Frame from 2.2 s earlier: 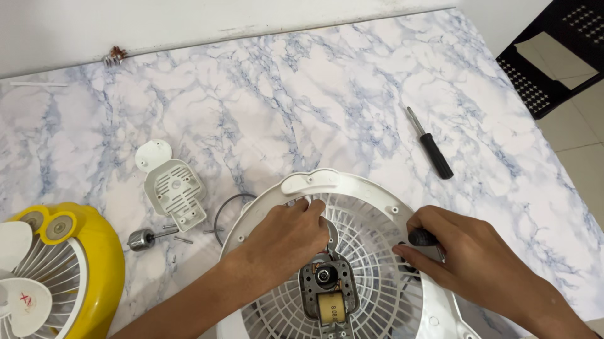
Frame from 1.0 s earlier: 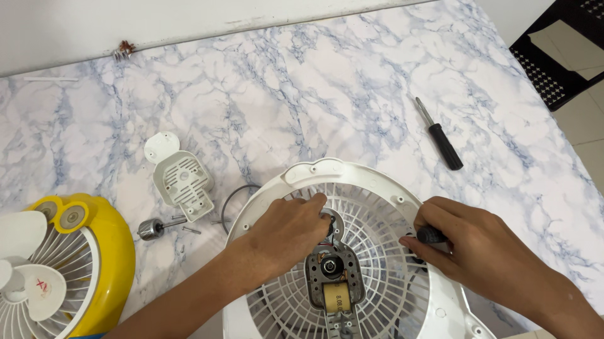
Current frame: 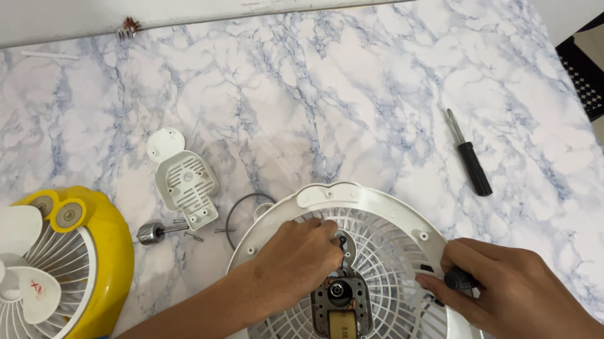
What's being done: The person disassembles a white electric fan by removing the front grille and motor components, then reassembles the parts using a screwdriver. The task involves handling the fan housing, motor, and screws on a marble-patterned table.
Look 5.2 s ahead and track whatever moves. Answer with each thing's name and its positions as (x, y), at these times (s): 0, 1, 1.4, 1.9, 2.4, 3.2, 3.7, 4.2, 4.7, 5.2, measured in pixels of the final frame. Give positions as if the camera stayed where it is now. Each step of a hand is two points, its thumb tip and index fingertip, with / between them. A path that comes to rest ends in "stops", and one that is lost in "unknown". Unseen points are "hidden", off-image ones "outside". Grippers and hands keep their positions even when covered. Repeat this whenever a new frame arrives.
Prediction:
small black screwdriver: (458, 280) (459, 292) (465, 305) (484, 310) (518, 337) outside outside outside outside outside
white fan housing with motor: (342, 287) (346, 290) (343, 292) (345, 291) (349, 294) (351, 297) (350, 297) (354, 295) (351, 293) (346, 282)
left hand: (315, 256)/(318, 255) (327, 246)/(330, 245) (327, 242)/(343, 237) (335, 233)/(356, 220) (342, 234)/(352, 225) (338, 226)/(355, 209) (351, 237)/(360, 230) (340, 237)/(352, 232) (338, 239)/(348, 233) (329, 235)/(340, 231)
right hand: (432, 289)/(457, 289) (424, 276)/(450, 274) (418, 279)/(440, 272) (418, 278)/(438, 267) (420, 282)/(440, 267) (425, 281)/(438, 266) (428, 286)/(436, 262) (427, 281)/(436, 260) (426, 281)/(432, 258) (434, 277)/(455, 262)

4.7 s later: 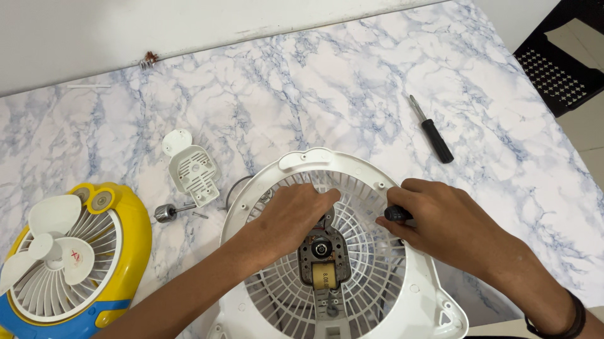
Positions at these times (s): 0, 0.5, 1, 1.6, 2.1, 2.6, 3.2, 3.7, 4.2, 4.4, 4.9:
small black screwdriver: (396, 214) (406, 208) (475, 182) stops
large black-handled screwdriver: (431, 130) (431, 130) (431, 130) (431, 130) (433, 123) (472, 141) (349, 199) (339, 191) (338, 192) stops
white fan housing with motor: (324, 250) (325, 249) (320, 251) (325, 253) (334, 248) (340, 252) (336, 247) stops
left hand: (313, 210)/(321, 203) (308, 210)/(316, 205) (315, 200)/(312, 204) (306, 218)/(318, 217) (297, 235)/(323, 220) (309, 228)/(318, 227) (303, 226)/(323, 219) (305, 225)/(318, 221) (305, 226)/(320, 221) (306, 226)/(321, 220) (305, 230)/(316, 224)
right hand: (380, 228)/(387, 211) (380, 218)/(399, 207) (469, 179)/(470, 166) (452, 158)/(464, 142) (449, 140)/(456, 136) (507, 138)/(505, 118) (354, 206)/(353, 186) (347, 199)/(348, 183) (347, 199)/(347, 181) (342, 201)/(342, 185) (332, 194)/(358, 184)

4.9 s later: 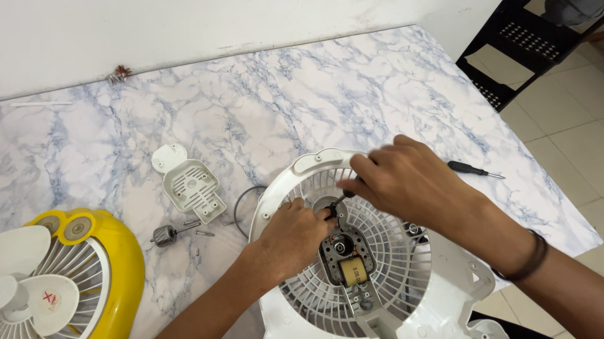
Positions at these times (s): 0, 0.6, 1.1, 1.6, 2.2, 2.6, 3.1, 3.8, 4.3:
left hand: (313, 237)/(321, 230) (312, 240)/(330, 221) (312, 240)/(329, 226) (311, 240)/(325, 227) (312, 241)/(326, 226) (313, 243)/(327, 228) (315, 240)/(328, 225) stops
right hand: (349, 193)/(371, 182) (354, 173)/(362, 165) (348, 195)/(337, 177) (335, 196)/(335, 180) (342, 181)/(358, 174) (343, 193)/(350, 174) (351, 185)/(349, 178) (336, 178)/(363, 181) (352, 186)/(344, 174)

